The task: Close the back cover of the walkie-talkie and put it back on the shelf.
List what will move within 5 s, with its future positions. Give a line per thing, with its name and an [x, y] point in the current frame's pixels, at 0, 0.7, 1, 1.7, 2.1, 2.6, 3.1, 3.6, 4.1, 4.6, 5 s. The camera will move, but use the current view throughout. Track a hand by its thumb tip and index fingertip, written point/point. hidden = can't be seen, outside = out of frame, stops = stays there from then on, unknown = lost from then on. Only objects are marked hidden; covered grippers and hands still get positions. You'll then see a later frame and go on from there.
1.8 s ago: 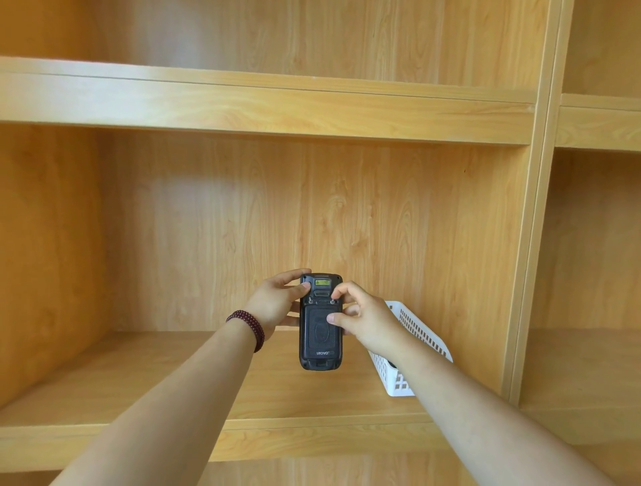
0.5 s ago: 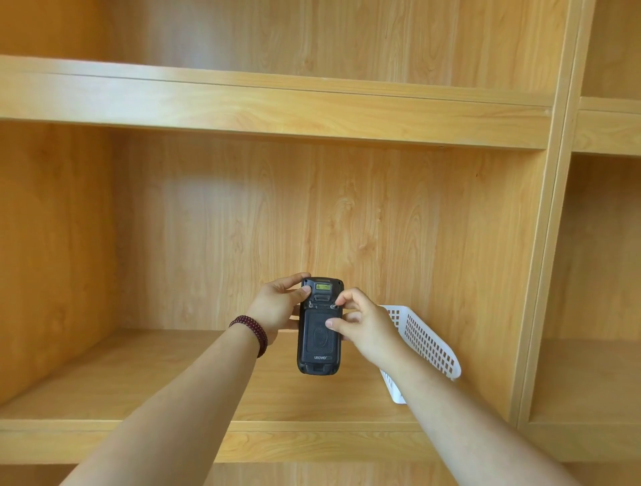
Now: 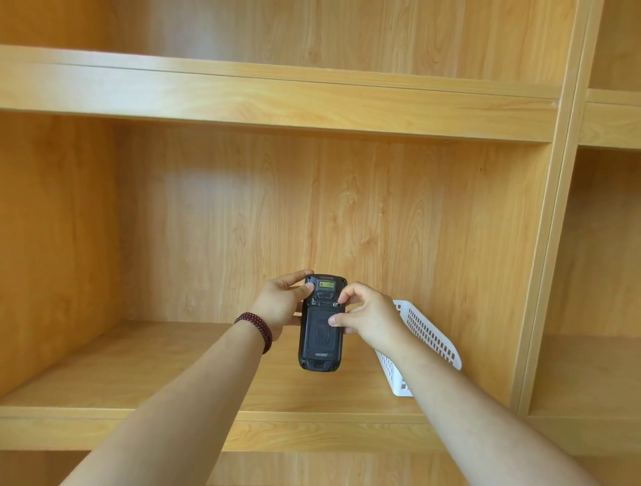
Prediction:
left hand: [313, 285]/[315, 273] [312, 282]/[314, 268] [312, 282]/[314, 270] [314, 281]/[316, 268] [317, 307]/[312, 288] [320, 311]/[319, 298] [317, 315]/[312, 305] [320, 313]/[315, 303] [320, 314]/[314, 305] [324, 311]/[319, 302] [325, 320]/[318, 315]
right hand: [331, 324]/[340, 309] [329, 317]/[338, 305] [330, 319]/[339, 306] [333, 312]/[345, 297] [335, 312]/[341, 283] [337, 313]/[342, 282] [334, 317]/[339, 288] [336, 315]/[339, 288] [338, 317]/[341, 289] [341, 314]/[344, 286] [340, 324]/[343, 296]

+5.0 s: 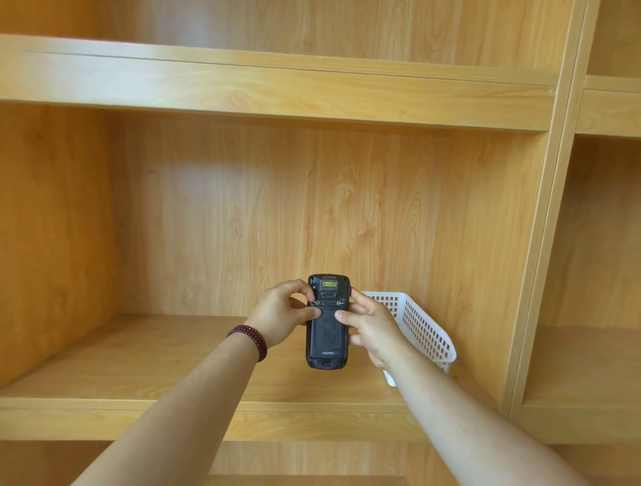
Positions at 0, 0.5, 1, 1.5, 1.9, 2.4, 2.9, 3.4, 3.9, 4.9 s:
black handheld walkie-talkie: [327, 322] [331, 320] [338, 333] [334, 331] [329, 327] [326, 323] [329, 327] [326, 330] [327, 326] [316, 334]
left hand: [319, 312]/[312, 306] [322, 310]/[316, 304] [328, 322]/[321, 311] [324, 315]/[323, 313] [328, 330]/[320, 308] [324, 345]/[314, 297] [323, 330]/[319, 310] [323, 314]/[317, 313] [321, 340]/[316, 304] [306, 326]/[307, 335]
right hand: [335, 315]/[338, 287] [339, 313]/[341, 285] [345, 327]/[348, 296] [341, 323]/[338, 305] [333, 319]/[331, 302] [328, 346]/[328, 307] [336, 326]/[329, 312] [331, 317]/[328, 316] [333, 327]/[326, 314] [323, 330]/[324, 330]

